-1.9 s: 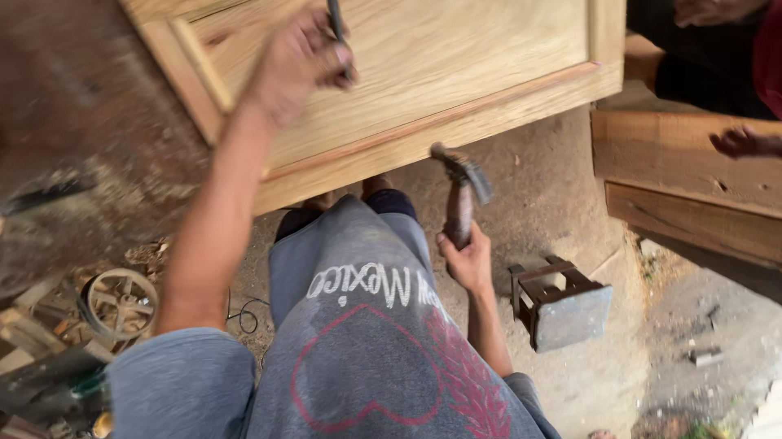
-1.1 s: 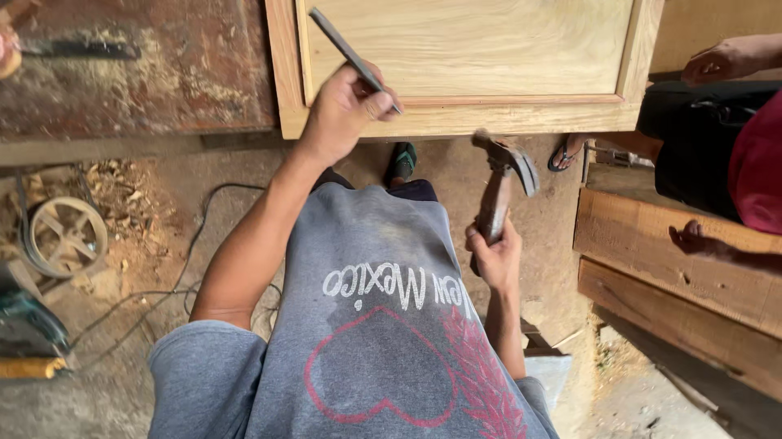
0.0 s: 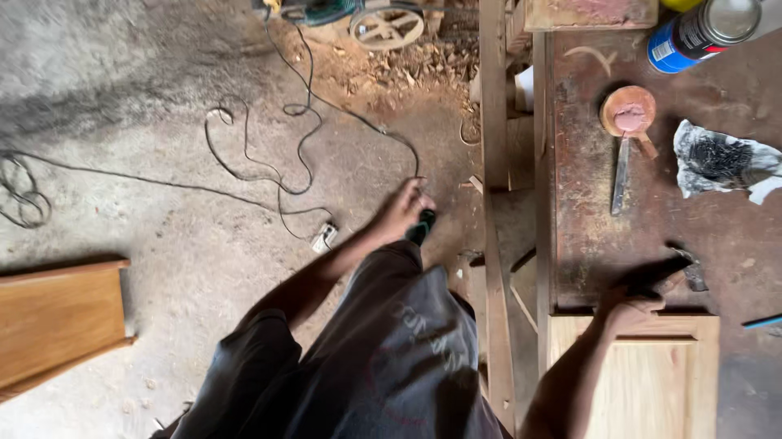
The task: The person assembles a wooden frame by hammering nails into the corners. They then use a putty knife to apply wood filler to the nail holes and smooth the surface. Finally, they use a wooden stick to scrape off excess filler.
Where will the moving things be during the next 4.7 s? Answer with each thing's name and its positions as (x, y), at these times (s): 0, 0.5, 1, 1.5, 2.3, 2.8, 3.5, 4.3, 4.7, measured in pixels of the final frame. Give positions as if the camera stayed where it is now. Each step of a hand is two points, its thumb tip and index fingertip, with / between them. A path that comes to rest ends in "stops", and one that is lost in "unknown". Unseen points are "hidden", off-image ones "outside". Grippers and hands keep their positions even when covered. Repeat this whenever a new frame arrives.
claw hammer with wooden handle: (660, 272) (625, 250) (633, 246) (642, 242) stops
dark metal nail punch: hidden (290, 78) (285, 14) (305, 27) (367, 66) (412, 83) (477, 108) (482, 133) (489, 141)
yellow angle grinder: (271, 5) (271, 5) outside outside (410, 27) (448, 109) (448, 135) (447, 151) (447, 153)
left hand: (422, 200)/(426, 185) (298, 91)/(303, 83) (318, 24)/(288, 15) (301, 35)/(298, 41) (365, 108)/(374, 93) (386, 172)/(399, 166) (471, 112)/(483, 102) (478, 138)/(486, 132) (481, 146)/(488, 140)
right hand: (638, 281)/(656, 297) (610, 251)/(644, 262) (490, 206)/(516, 192) (371, 105)/(377, 85) (408, 52)/(426, 47) (436, 118)/(461, 118) (445, 181)/(473, 162) (446, 195)/(471, 180) (445, 194)/(470, 182)

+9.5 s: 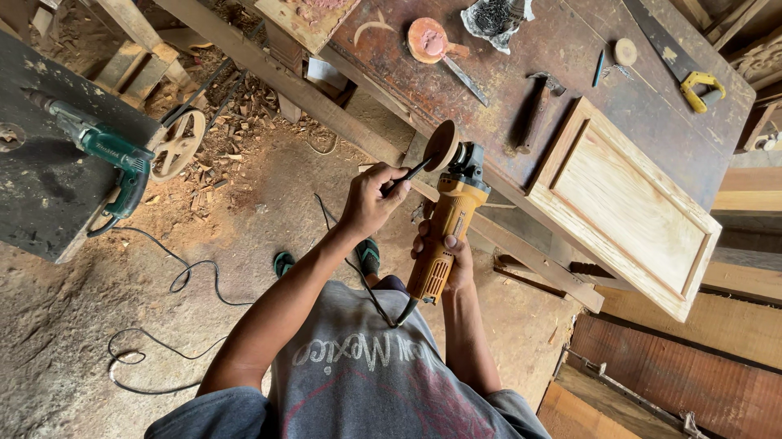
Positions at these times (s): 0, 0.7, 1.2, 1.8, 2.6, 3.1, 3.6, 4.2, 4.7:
dark metal nail punch: (406, 177) (406, 175) (405, 169) (404, 170) (393, 166) (391, 170) (397, 168) (371, 190) (349, 210)
yellow angle grinder: (448, 219) (449, 219) (447, 215) (448, 214) (448, 214) (447, 213) (447, 212) (438, 198) (334, 189)
left hand: (409, 183)/(407, 174) (405, 180)/(406, 184) (395, 175)/(406, 181) (392, 173)/(403, 190) (391, 176)/(390, 181) (396, 177)/(387, 174) (396, 177)/(395, 180) (433, 274)/(421, 215) (375, 243)/(363, 224)
right hand: (448, 239)/(433, 207) (446, 239)/(430, 208) (444, 237)/(431, 207) (441, 235)/(428, 210) (438, 235)/(427, 205) (437, 235)/(427, 201) (438, 233)/(427, 200) (444, 190)/(431, 180) (348, 165)/(339, 161)

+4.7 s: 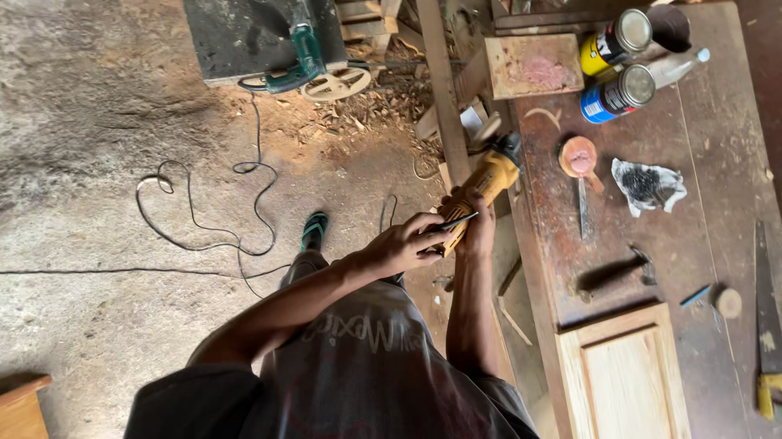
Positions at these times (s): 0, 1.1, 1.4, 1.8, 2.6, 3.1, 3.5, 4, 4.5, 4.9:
dark metal nail punch: (450, 223) (312, 169) (269, 151) (249, 220) (262, 159) (276, 107) (351, 93) (522, 194) (579, 261) (552, 242)
yellow angle grinder: (481, 191) (329, 117) (287, 98) (322, 99) (315, 87) (249, 17) (249, 17) (249, 17) hidden hidden
left hand: (439, 263)/(450, 240) (350, 182)/(348, 180) (319, 161)/(290, 145) (265, 221)/(267, 211) (282, 167)/(284, 161) (288, 125)/(287, 114) (358, 114)/(363, 95) (502, 215)/(523, 204) (541, 265)/(572, 270) (532, 255)/(552, 255)
right hand: (475, 197)/(469, 190) (340, 139)/(335, 130) (291, 133)/(298, 127) (321, 118)/(330, 115) (311, 110)/(326, 103) (319, 108)/(321, 100) (364, 91)/(369, 77) (524, 197)/(527, 188) (590, 269)/(592, 258) (641, 291)/(647, 282)

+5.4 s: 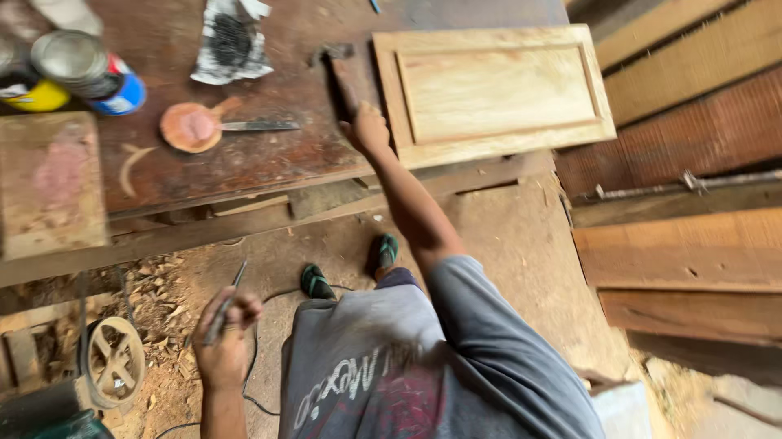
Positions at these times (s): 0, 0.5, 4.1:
claw hammer with wooden handle: (346, 88) (428, 107) (557, 148)
dark metal nail punch: (226, 305) (322, 232) hidden
left hand: (234, 307)/(237, 289) (342, 240)/(331, 227) (467, 124)/(470, 118)
right hand: (343, 125)/(364, 111) (436, 163)/(437, 150) (542, 185)/(544, 193)

